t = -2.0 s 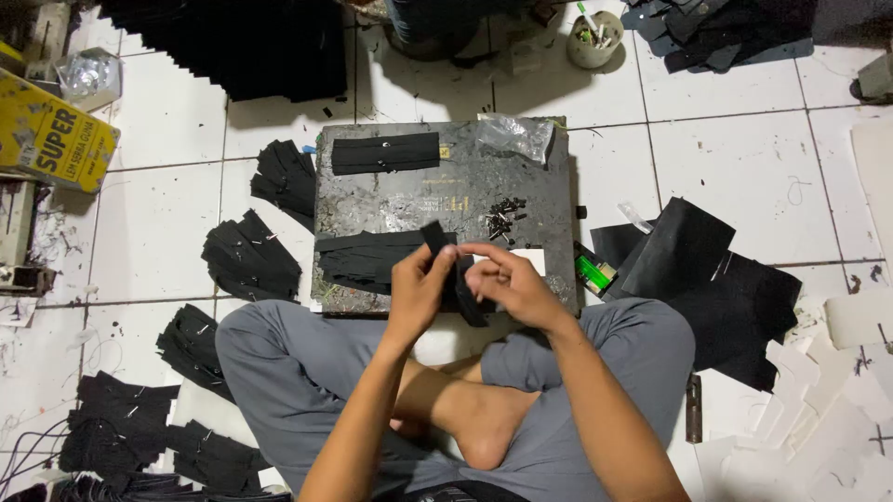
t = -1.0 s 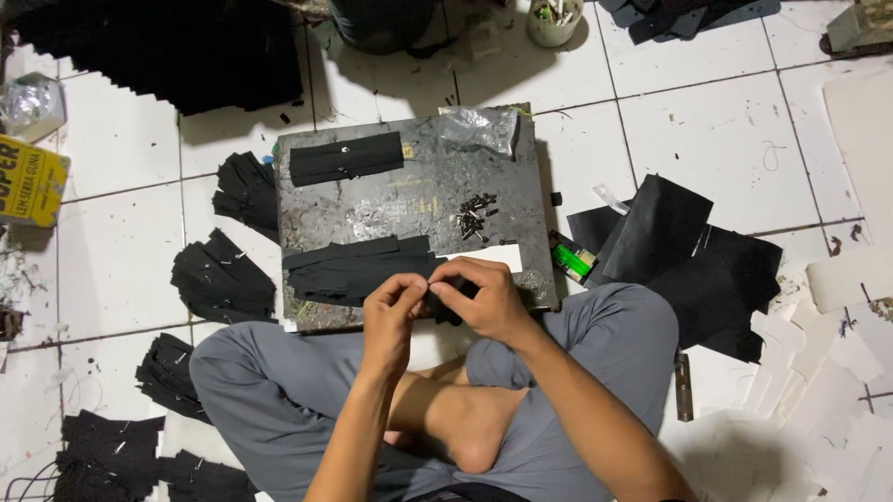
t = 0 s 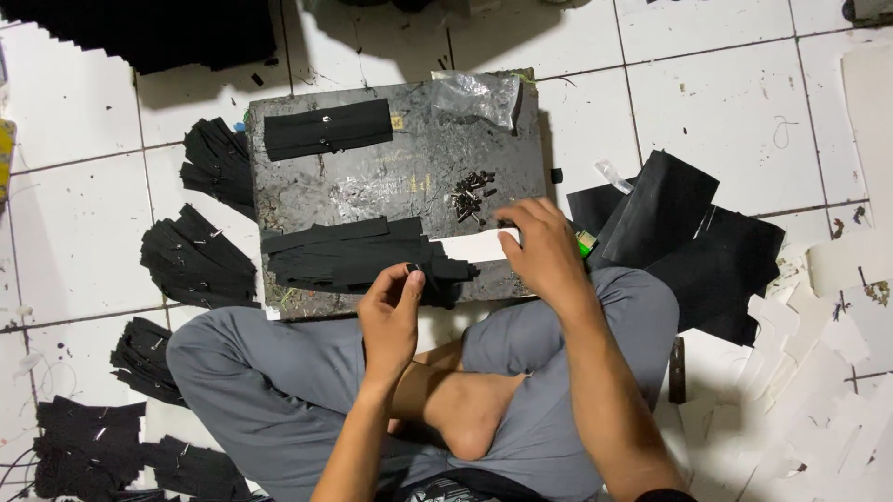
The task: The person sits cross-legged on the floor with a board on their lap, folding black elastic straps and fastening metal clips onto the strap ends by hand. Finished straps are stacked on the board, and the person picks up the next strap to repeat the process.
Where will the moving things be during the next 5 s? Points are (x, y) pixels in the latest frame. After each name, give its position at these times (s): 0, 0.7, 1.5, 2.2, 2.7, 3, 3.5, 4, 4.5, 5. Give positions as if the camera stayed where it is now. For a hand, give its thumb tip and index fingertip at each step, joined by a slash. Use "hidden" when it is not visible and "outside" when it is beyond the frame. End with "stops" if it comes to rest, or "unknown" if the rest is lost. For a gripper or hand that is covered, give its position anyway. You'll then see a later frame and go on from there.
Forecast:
black zipper strap: (423, 282) (431, 302) (437, 295) (438, 296) (438, 295) (441, 297) (444, 307) stops
small metal zipper slider: hidden (476, 246) (446, 271) (441, 279) stops
left hand: (421, 273)/(422, 271) (428, 289)/(432, 286) (432, 290)/(431, 289) (432, 292)/(429, 293) (430, 290)/(430, 290) (426, 286)/(429, 282) (432, 287)/(431, 290) (437, 293)/(438, 289) stops
right hand: (502, 236)/(498, 221) (481, 236)/(478, 227) (454, 272)/(452, 257) (448, 288)/(448, 274) (447, 286)/(444, 269) (443, 284)/(440, 272) (448, 282)/(440, 282) (446, 285)/(442, 280) (446, 286)/(445, 277) (447, 292)/(439, 276)

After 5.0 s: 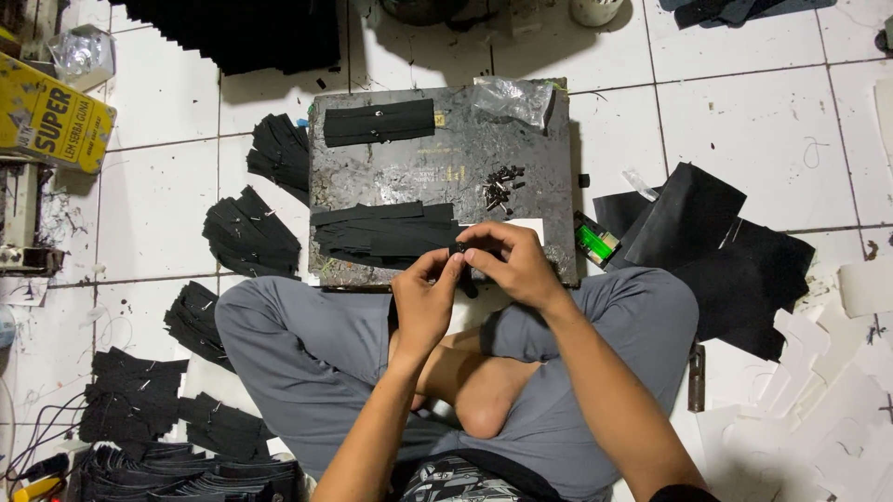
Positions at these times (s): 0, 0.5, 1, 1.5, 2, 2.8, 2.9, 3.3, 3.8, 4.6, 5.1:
black zipper strap: (466, 272) (468, 272) (467, 272) (465, 271) (468, 274) (455, 264) (457, 265) (450, 264) (437, 262) (392, 201) (379, 135)
small metal zipper slider: (459, 248) (461, 247) (460, 247) (460, 244) (459, 249) (450, 256) (447, 254) (447, 257) (444, 263) (391, 197) (374, 139)
left hand: (458, 259)/(461, 257) (461, 258)/(462, 255) (460, 258)/(463, 256) (455, 256)/(458, 252) (461, 261)/(462, 259) (428, 241)/(433, 241) (422, 241)/(426, 240) (441, 250)/(439, 246) (401, 243)/(402, 240) (344, 192)/(340, 192) (337, 158)/(331, 145)
right hand: (468, 259)/(462, 244) (467, 251)/(465, 246) (465, 249)/(463, 247) (469, 247)/(464, 244) (466, 249)/(464, 245) (459, 264)/(457, 270) (461, 266)/(455, 266) (458, 265)/(452, 263) (459, 264)/(449, 264) (459, 200)/(452, 186) (446, 140)/(444, 124)

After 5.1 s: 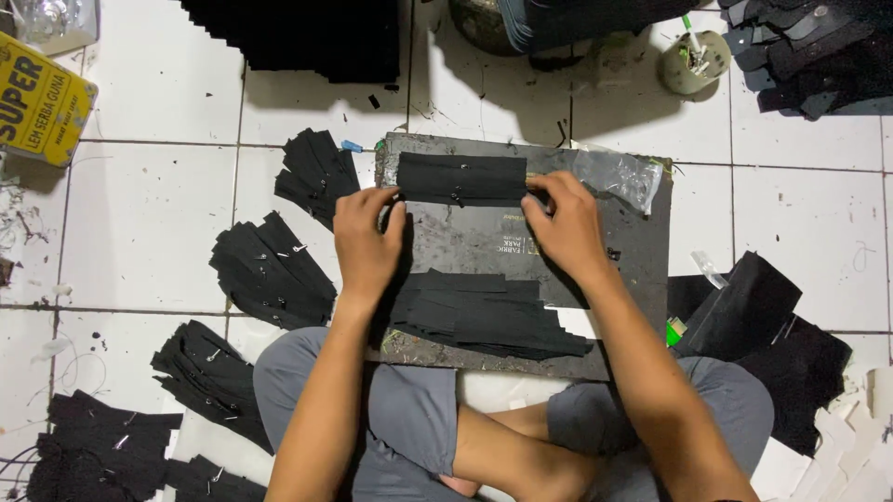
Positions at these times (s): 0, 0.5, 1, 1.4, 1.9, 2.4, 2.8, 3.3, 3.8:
black zipper strap: (462, 191) (467, 195) (472, 196) (469, 197) (478, 205) stops
black zipper strap: hidden hidden hidden hidden (494, 313) (486, 311) (488, 306) (537, 340) (557, 365)
small metal zipper slider: (458, 197) (461, 202) (465, 202) (463, 204) (471, 211) stops
left hand: (402, 206)/(398, 191) (413, 206)/(401, 191) (415, 205)/(405, 192) (413, 204)/(405, 196) (369, 204)/(368, 196) (394, 260)/(397, 241) (459, 362)/(471, 355) (539, 337)/(537, 330) (562, 390)/(563, 389)
right hand: (528, 203)/(529, 184) (525, 201)/(533, 178) (531, 207)/(539, 195) (529, 208)/(537, 197) (563, 231)/(564, 222) (530, 333)/(532, 324) (544, 330)/(543, 326) (567, 369)/(566, 318) (585, 340)/(579, 316)

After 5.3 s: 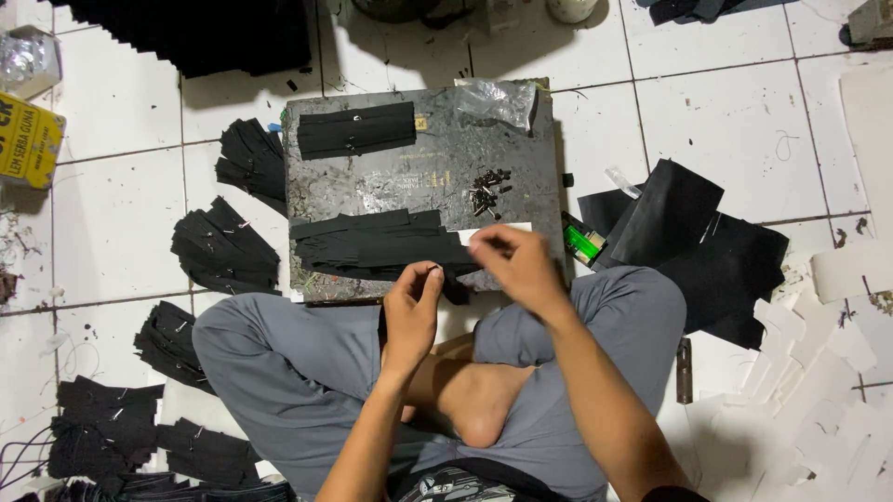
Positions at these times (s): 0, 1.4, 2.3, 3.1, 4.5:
black zipper strap: (446, 283) (454, 264) (461, 263) (459, 268) (460, 274)
small metal zipper slider: hidden (488, 218) (467, 242) (458, 246) (454, 251)
left hand: (436, 274)/(443, 271) (447, 247)/(448, 235) (457, 251)/(456, 248) (454, 258)/(456, 257) (447, 256)/(449, 258)
right hand: (475, 248)/(472, 243) (493, 225)/(490, 209) (471, 244)/(470, 232) (465, 256)/(462, 243) (463, 252)/(457, 249)

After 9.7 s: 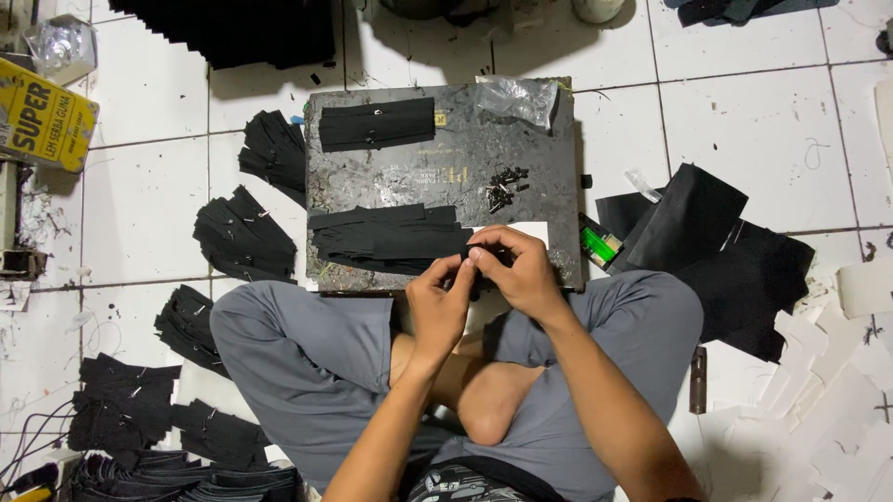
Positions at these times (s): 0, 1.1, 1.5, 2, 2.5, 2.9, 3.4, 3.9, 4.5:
black zipper strap: (474, 275) (466, 270) (454, 258) (445, 257) (418, 247) (394, 200) (378, 132) stops
small metal zipper slider: (467, 251) (460, 260) (459, 262) (455, 262) (426, 254) (391, 199) (379, 136) (379, 126) (383, 126)
left hand: (470, 265)/(475, 262) (439, 245)/(438, 241) (431, 247)/(431, 244) (417, 249)/(422, 250) (368, 234)/(375, 239) (343, 196)/(338, 197) (331, 149)/(325, 150) (324, 142)/(312, 136) (336, 148)/(320, 124)
right hand: (473, 252)/(470, 249) (471, 270)/(462, 260) (465, 270)/(460, 269) (462, 272)/(458, 267) (467, 265)/(461, 257) (452, 204)/(448, 182) (435, 140)/(431, 126) (438, 129)/(439, 117) (430, 145)/(425, 124)

